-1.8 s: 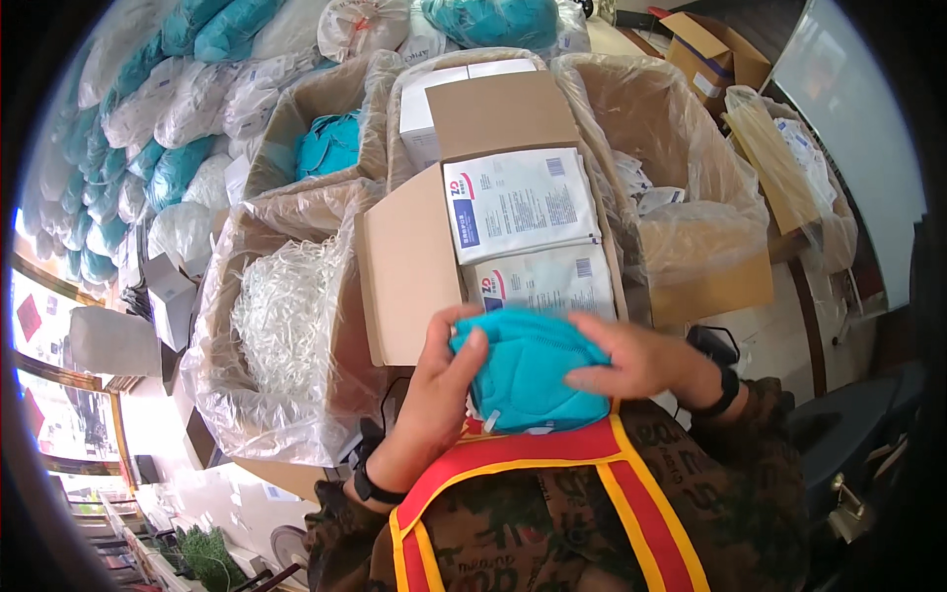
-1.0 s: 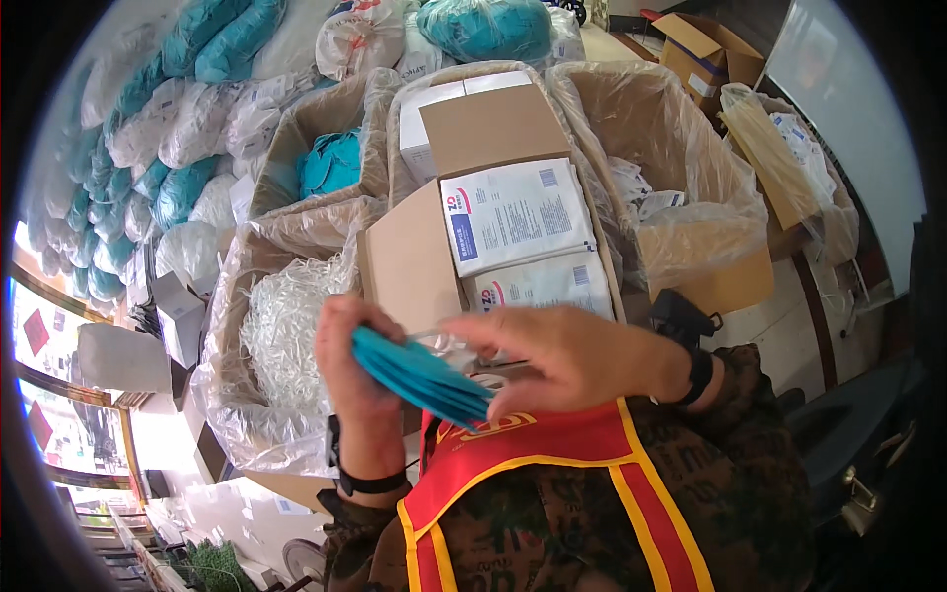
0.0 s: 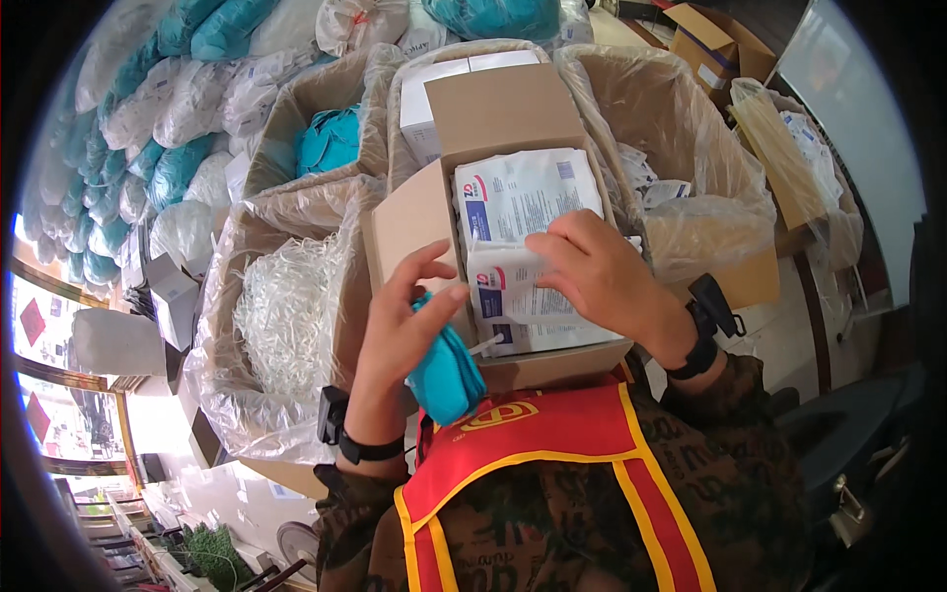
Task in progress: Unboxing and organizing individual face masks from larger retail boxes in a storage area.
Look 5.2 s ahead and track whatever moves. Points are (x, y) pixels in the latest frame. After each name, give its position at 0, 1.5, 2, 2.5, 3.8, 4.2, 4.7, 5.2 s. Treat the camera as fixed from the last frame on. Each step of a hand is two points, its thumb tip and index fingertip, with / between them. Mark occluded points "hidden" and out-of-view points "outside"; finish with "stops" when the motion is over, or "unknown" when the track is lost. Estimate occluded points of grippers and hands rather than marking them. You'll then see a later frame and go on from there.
stack of teal face masks: (445, 370) (452, 381) (461, 415) (425, 408) (480, 381) (471, 349) (445, 353) hidden
white printed mask packet: (533, 281) (534, 319) (526, 320) (576, 336) (642, 248) (658, 249) (673, 250) (661, 231)
white printed mask packet: hidden hidden hidden hidden (560, 363) (536, 392) (590, 332) (578, 356)
single teal face mask: hidden hidden hidden hidden hidden (561, 288) (525, 249) (523, 275)
left hand: (459, 287)/(452, 257) (472, 309)/(466, 267) (502, 370)/(518, 335) (420, 332)/(420, 317) (507, 300)/(502, 305) (458, 236)/(460, 263) (452, 260)/(444, 257) (494, 299)/(501, 277)
right hand: (550, 284)/(536, 249) (571, 325)/(575, 310) (550, 342)/(546, 341) (595, 306)/(606, 299) (550, 309)/(553, 301) (565, 444)/(568, 439) (580, 276)/(577, 271) (561, 292)/(567, 286)

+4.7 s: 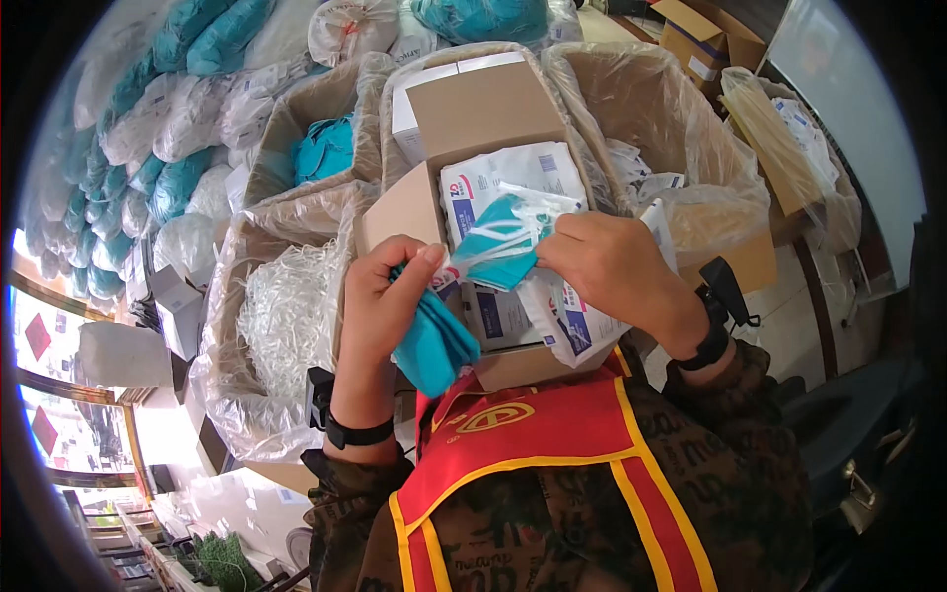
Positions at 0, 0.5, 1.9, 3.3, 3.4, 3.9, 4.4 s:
stack of teal face masks: (434, 343) hidden (393, 331) (444, 256) (454, 237) (523, 385) (495, 214)
white printed mask packet: (656, 234) (640, 214) (668, 168) hidden hidden hidden hidden
white printed mask packet: (574, 318) (561, 340) (707, 149) hidden hidden hidden hidden
single teal face mask: (506, 240) (503, 264) (422, 216) hidden hidden hidden hidden
left hand: (436, 253)/(430, 251) (478, 289)/(483, 267) (372, 250)/(371, 244) (350, 174)/(379, 196) (361, 163)/(389, 177) (522, 415)/(472, 314) (508, 301)/(493, 200)
right hand: (561, 264)/(558, 259) (542, 279)/(546, 272) (709, 96)/(707, 101) (479, 317)/(463, 207) (489, 289)/(477, 167) (565, 427)/(532, 344) (557, 254)/(515, 165)

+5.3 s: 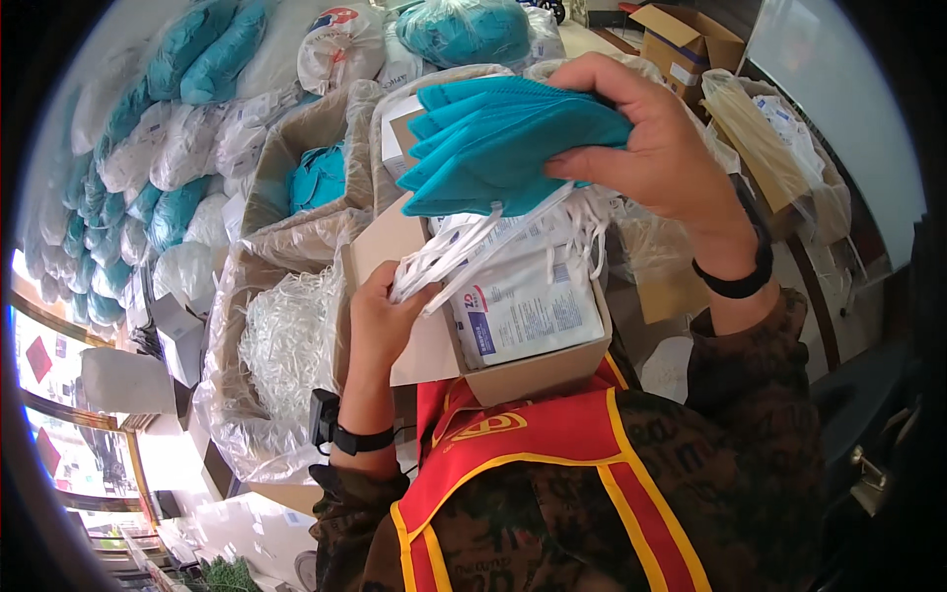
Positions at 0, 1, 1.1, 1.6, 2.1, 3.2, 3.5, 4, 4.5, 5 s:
stack of teal face masks: (507, 145) (448, 236) (446, 234) (438, 235) (431, 215) (308, 238) (478, 422) (514, 409) (511, 426) (475, 418)
left hand: (428, 289)/(418, 271) (480, 336)/(431, 214) (485, 338)/(449, 219) (503, 306)/(461, 217) (470, 285)/(454, 216) (289, 295)/(353, 266) (459, 417)/(481, 359) (445, 406)/(484, 367) (458, 418)/(479, 380) (435, 414)/(442, 361)
right hand: (554, 165)/(545, 102) (511, 238)/(488, 164) (509, 239)/(485, 164) (490, 267)/(453, 152) (491, 266)/(465, 89) (514, 327)/(502, 321) (538, 326)/(524, 306) (535, 340)/(522, 323) (568, 358)/(563, 344) (593, 376)/(596, 364)

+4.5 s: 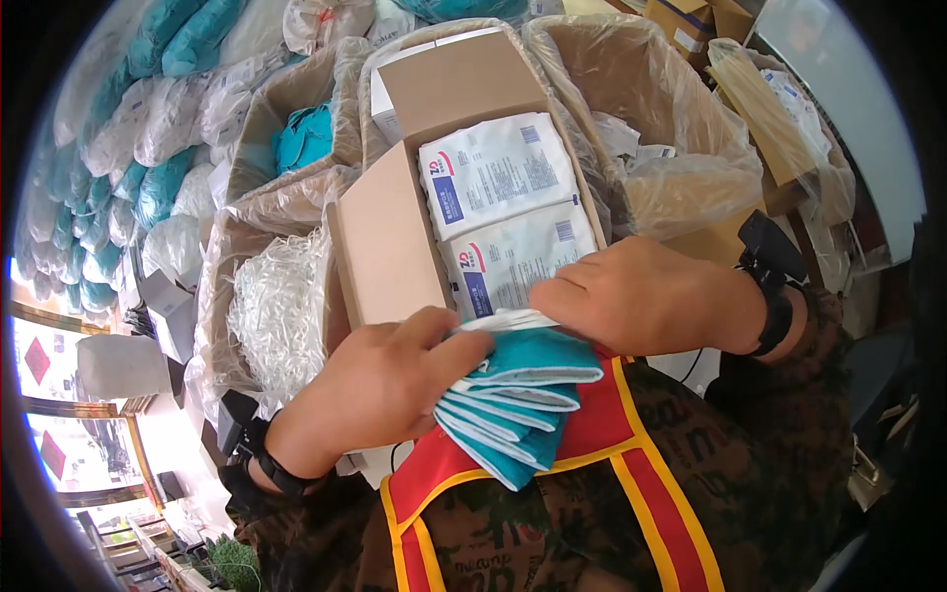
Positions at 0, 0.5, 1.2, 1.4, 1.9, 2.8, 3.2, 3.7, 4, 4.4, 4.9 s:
stack of teal face masks: (513, 400) (473, 391) (323, 329) (426, 351) (473, 371) (495, 368) (504, 375) (496, 372) (499, 371) (496, 370) (506, 370)
left hand: (454, 391)/(477, 348) (429, 386)/(435, 328) (291, 336)/(286, 304) (373, 347)/(402, 315) (439, 366)/(424, 341) (467, 358)/(440, 329) (471, 367)/(452, 337) (445, 350)/(483, 347) (449, 345)/(480, 342) (433, 349)/(478, 328) (425, 353)/(473, 316)
right hand: (576, 324)/(570, 308) (603, 345)/(607, 331) (708, 289)/(714, 295) (638, 260)/(631, 276) (514, 352)/(482, 312) (510, 323)/(500, 303) (525, 374)/(510, 336) (518, 336)/(501, 326) (507, 320)/(492, 321) (507, 314)/(502, 309) (522, 318)/(542, 337)

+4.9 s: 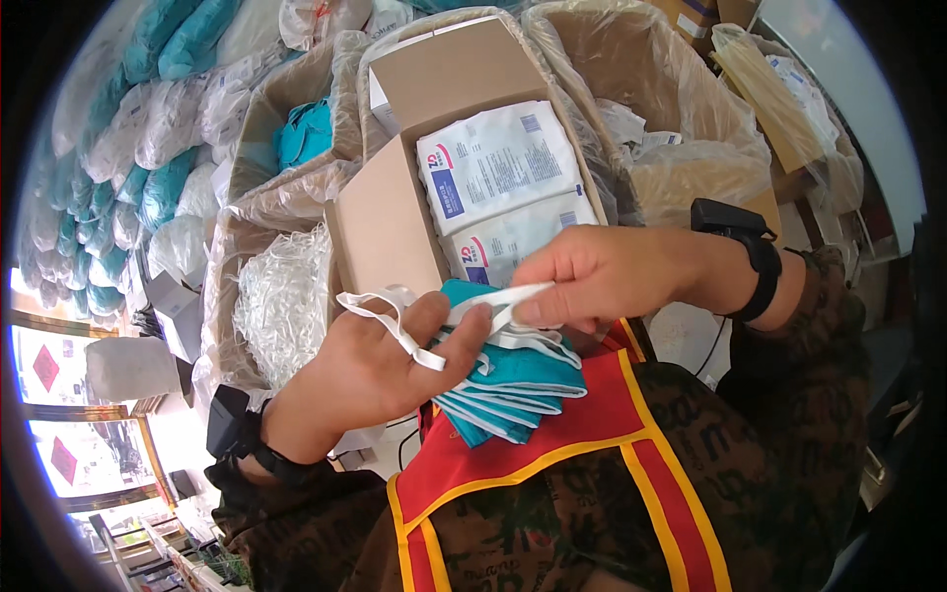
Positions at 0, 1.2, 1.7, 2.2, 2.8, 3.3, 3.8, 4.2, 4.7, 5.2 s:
stack of teal face masks: (507, 370) (346, 329) (452, 357) (467, 363) (476, 360) (374, 342) (449, 367) (272, 195) (256, 137) (229, 147)
left hand: (426, 351)/(473, 314) (306, 338)/(300, 311) (405, 361)/(434, 346) (424, 359)/(458, 339) (433, 358)/(468, 340) (340, 350)/(333, 323) (394, 368)/(419, 368) (253, 271)/(302, 214) (241, 203)/(304, 145) (210, 200)/(258, 150)
right hand: (523, 316)/(545, 335) (677, 285)/(689, 308) (505, 292)/(512, 300) (494, 382)/(500, 349) (510, 366)/(533, 356) (704, 385)/(715, 367) (531, 207)/(536, 242) (430, 228)/(418, 284) (462, 342)/(469, 371) (482, 371)/(475, 385)

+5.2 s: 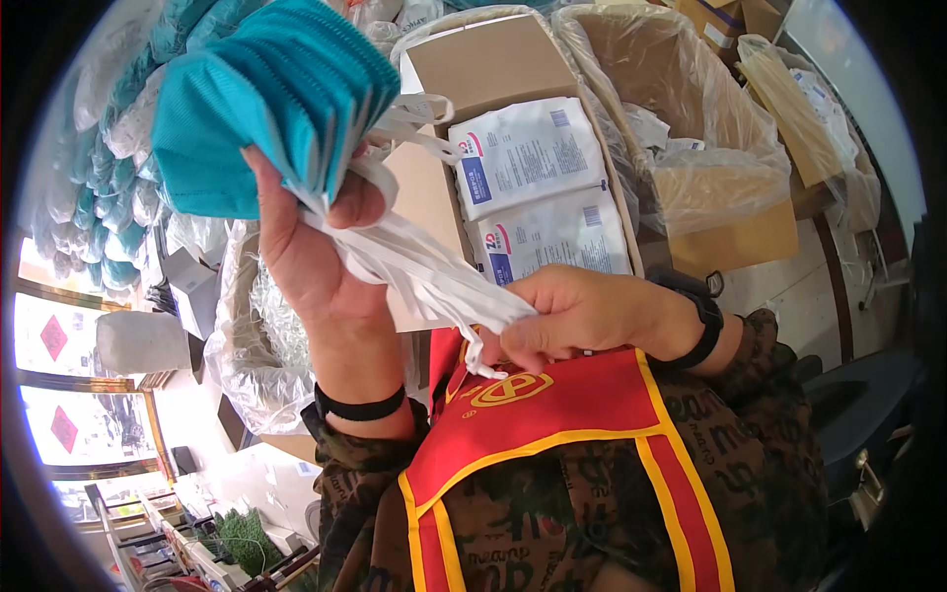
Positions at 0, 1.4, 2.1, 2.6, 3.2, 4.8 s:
stack of teal face masks: (274, 111) (262, 242) (402, 89) (319, 75) (526, 383) (484, 282)
left hand: (248, 163)/(301, 118) (243, 256)/(236, 233) (352, 126)/(403, 75) (301, 104)/(349, 81) (459, 349)/(501, 291) (439, 254)/(435, 235)
right hand: (503, 348)/(494, 363) (726, 318)/(732, 348) (488, 181)/(455, 255) (515, 322)/(514, 360) (590, 320)/(602, 349) (673, 271)/(667, 224)

